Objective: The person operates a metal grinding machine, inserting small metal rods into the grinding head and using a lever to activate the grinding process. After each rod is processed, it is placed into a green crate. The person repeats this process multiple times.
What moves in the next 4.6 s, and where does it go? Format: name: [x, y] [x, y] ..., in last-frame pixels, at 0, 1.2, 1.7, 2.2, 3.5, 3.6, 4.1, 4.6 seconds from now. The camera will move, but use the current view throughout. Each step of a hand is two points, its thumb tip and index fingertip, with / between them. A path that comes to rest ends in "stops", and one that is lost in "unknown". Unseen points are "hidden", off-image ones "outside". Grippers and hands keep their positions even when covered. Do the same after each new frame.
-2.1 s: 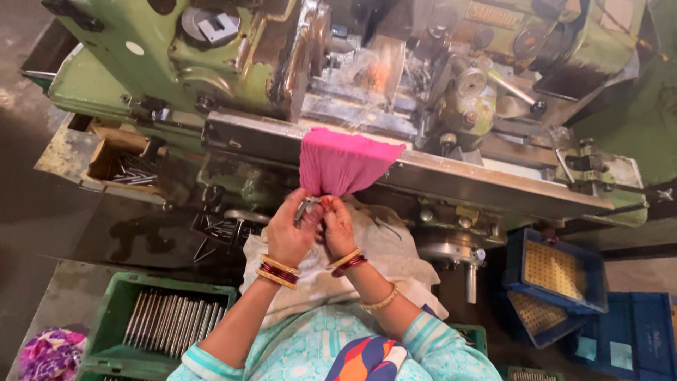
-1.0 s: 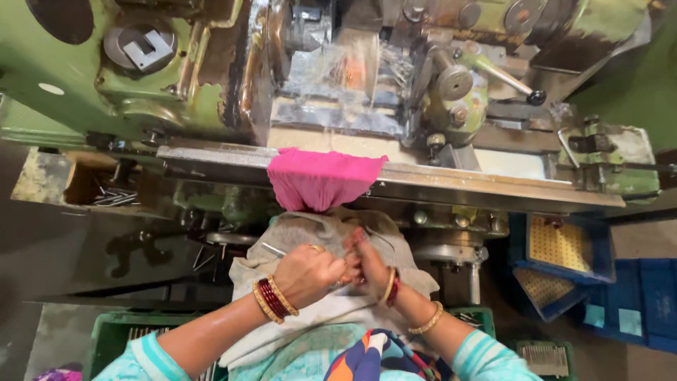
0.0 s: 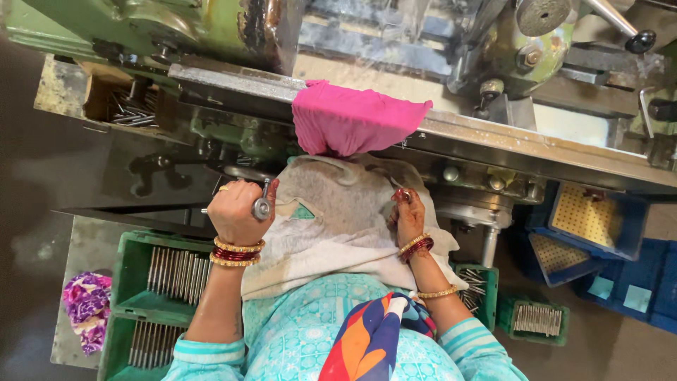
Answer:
lever with black knob: [613, 17] outside outside outside outside outside outside [530, 1]
steel rod: [231, 210] outside outside outside outside outside outside outside
small metal driving clamp: [261, 208] outside outside outside outside outside outside outside
steel hex key: [400, 189] [559, 5] [550, 10] [548, 14] [554, 17] [554, 16] [545, 31] [561, 22]
left hand: [276, 183]/[256, 204] outside outside outside outside outside outside outside
right hand: [400, 193]/[397, 200] [558, 14]/outside [555, 14]/[551, 2] [550, 26]/[547, 7] [556, 23]/[549, 10] [555, 24]/[548, 12] [546, 35]/[548, 35] [559, 29]/[557, 29]

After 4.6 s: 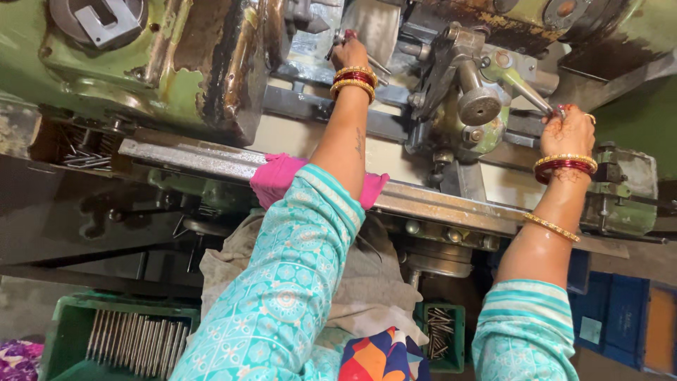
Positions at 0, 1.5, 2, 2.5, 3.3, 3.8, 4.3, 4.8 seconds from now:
lever with black knob: [528, 93] [514, 81] [546, 99] stops
steel rod: [368, 58] [355, 30] [370, 40] [370, 40] hidden hidden hidden hidden
steel rod: [368, 72] [357, 45] hidden hidden outside outside outside [173, 379]
small metal driving clamp: [342, 37] [324, 20] [345, 31] hidden hidden hidden hidden hidden
small metal driving clamp: [332, 55] hidden hidden hidden outside outside outside [195, 318]
steel hex key: [560, 111] [540, 108] hidden hidden hidden [233, 326] [259, 288] [281, 254]
left hand: [347, 36]/[354, 46] [330, 15]/[337, 15] [389, 52]/[386, 56] [339, 140]/[326, 113] [222, 353]/[202, 350] [219, 339]/[193, 336] [218, 341]/[202, 336] [211, 344]/[203, 337]
right hand: [558, 118]/[556, 117] [541, 114]/[547, 106] unknown

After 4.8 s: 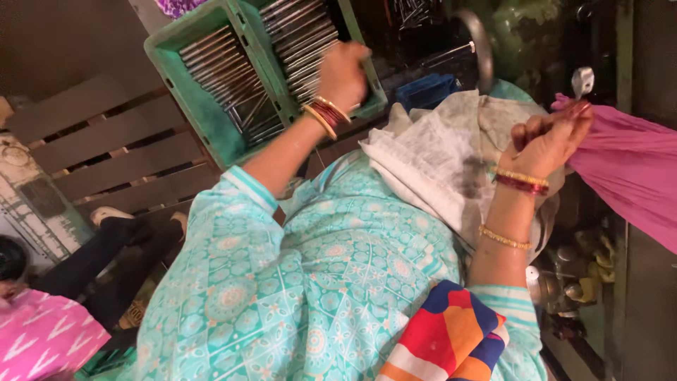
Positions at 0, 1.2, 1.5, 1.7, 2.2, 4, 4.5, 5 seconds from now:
steel rod: hidden [261, 61] [433, 59] [559, 123] [595, 133] outside hidden hidden
small metal driving clamp: [582, 81] [551, 105] [559, 106] [579, 106] [606, 128] outside hidden hidden
steel hex key: [575, 104] [538, 144] [529, 153] [549, 141] [602, 152] [469, 159] [500, 159] [477, 174]
left hand: [361, 68]/[367, 52] [267, 67]/[267, 66] [453, 43]/[460, 44] [555, 132]/[586, 95] [606, 153]/[623, 126] outside unknown
right hand: [569, 111]/[576, 106] [563, 123]/[558, 126] [560, 134]/[544, 135] [574, 135]/[552, 136] [612, 153]/[604, 152] [448, 163]/[468, 150] [461, 167]/[484, 132] [473, 169]/[487, 168]

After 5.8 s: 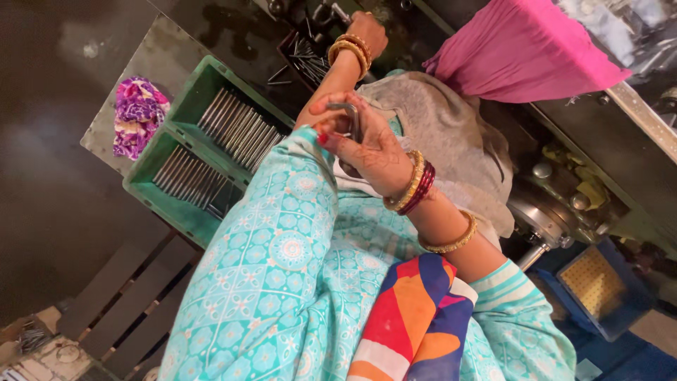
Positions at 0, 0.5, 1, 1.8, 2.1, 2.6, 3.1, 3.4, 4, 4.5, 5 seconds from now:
steel rod: [343, 16] [316, 13] [287, 10] outside outside outside outside outside outside outside outside
steel hex key: [351, 114] [361, 172] [337, 220] outside outside outside outside outside outside outside outside
right hand: [321, 141]/[316, 110] [353, 174]/[351, 169] [328, 228]/[321, 225] outside outside outside outside outside outside outside outside

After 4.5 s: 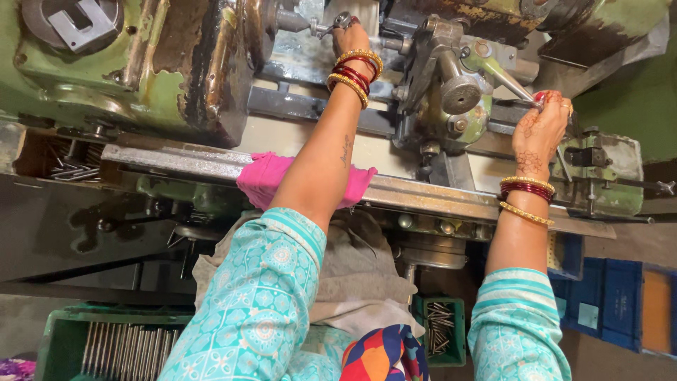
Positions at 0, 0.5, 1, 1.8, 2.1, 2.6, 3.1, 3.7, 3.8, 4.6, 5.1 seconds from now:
steel rod: [357, 37] [357, 53] [362, 81] [359, 71] [351, 65] [355, 66] [304, 147] [226, 269] [235, 276] [257, 294] [268, 304]
steel rod: [358, 47] [354, 50] [359, 68] [340, 51] [342, 47] [350, 46] [350, 46] hidden hidden hidden hidden
small metal driving clamp: [315, 28] [319, 45] [325, 67] hidden hidden hidden hidden [215, 274] [226, 280] [255, 284] [288, 225]
small metal driving clamp: [343, 21] [339, 31] [329, 50] [321, 45] [311, 41] [316, 43] [316, 43] hidden hidden hidden hidden
left hand: [350, 22]/[354, 28] [349, 23]/[350, 38] [337, 39]/[339, 55] [328, 31]/[341, 49] [317, 31]/[327, 34] [324, 29]/[332, 37] [384, 103]/[359, 65] [212, 295]/[193, 295] [220, 303]/[201, 302] [234, 316]/[220, 310] [240, 332]/[231, 321]
right hand: [537, 115]/[539, 99] [542, 104]/[532, 114] [549, 110]/[539, 113] [550, 109]/[540, 111] [518, 120]/[526, 114] outside/[676, 189] [529, 264]/[529, 256] [314, 296]/[310, 295] [280, 290]/[281, 294] [242, 305]/[247, 310] [282, 247]/[284, 246]

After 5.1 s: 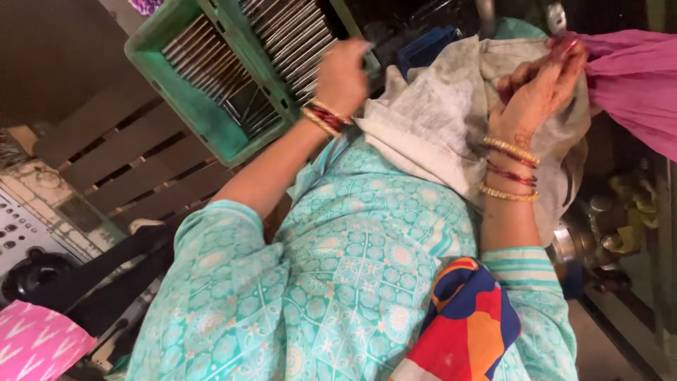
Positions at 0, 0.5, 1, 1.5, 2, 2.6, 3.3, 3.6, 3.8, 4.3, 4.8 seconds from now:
steel rod: [354, 55] [328, 63] hidden hidden hidden hidden hidden hidden hidden hidden hidden
steel rod: hidden hidden hidden hidden hidden hidden [248, 18] [508, 35] [544, 68] [525, 96] [396, 75]
small metal driving clamp: [555, 18] [533, 32] [531, 31] [539, 29] [546, 43] [535, 31] [543, 46] [555, 32] [568, 48] [541, 80] [449, 107]
steel hex key: hidden hidden hidden hidden hidden hidden hidden [520, 102] [533, 88] hidden hidden
left hand: [360, 67]/[366, 43] [330, 50]/[340, 46] [335, 70]/[348, 65] [312, 18]/[319, 10] outside [238, 104]/[242, 108] outside [517, 38]/[532, 19] [557, 77]/[601, 25] [557, 104]/[576, 63] [460, 117]/[453, 88]
right hand: [564, 48]/[555, 46] [550, 51]/[544, 59] [541, 51]/[536, 57] [552, 52]/[545, 59] [554, 66]/[554, 66] [551, 53]/[540, 60] [551, 63]/[546, 68] [563, 64]/[537, 70] [560, 72]/[531, 78] [547, 86]/[545, 86] [453, 101]/[429, 129]

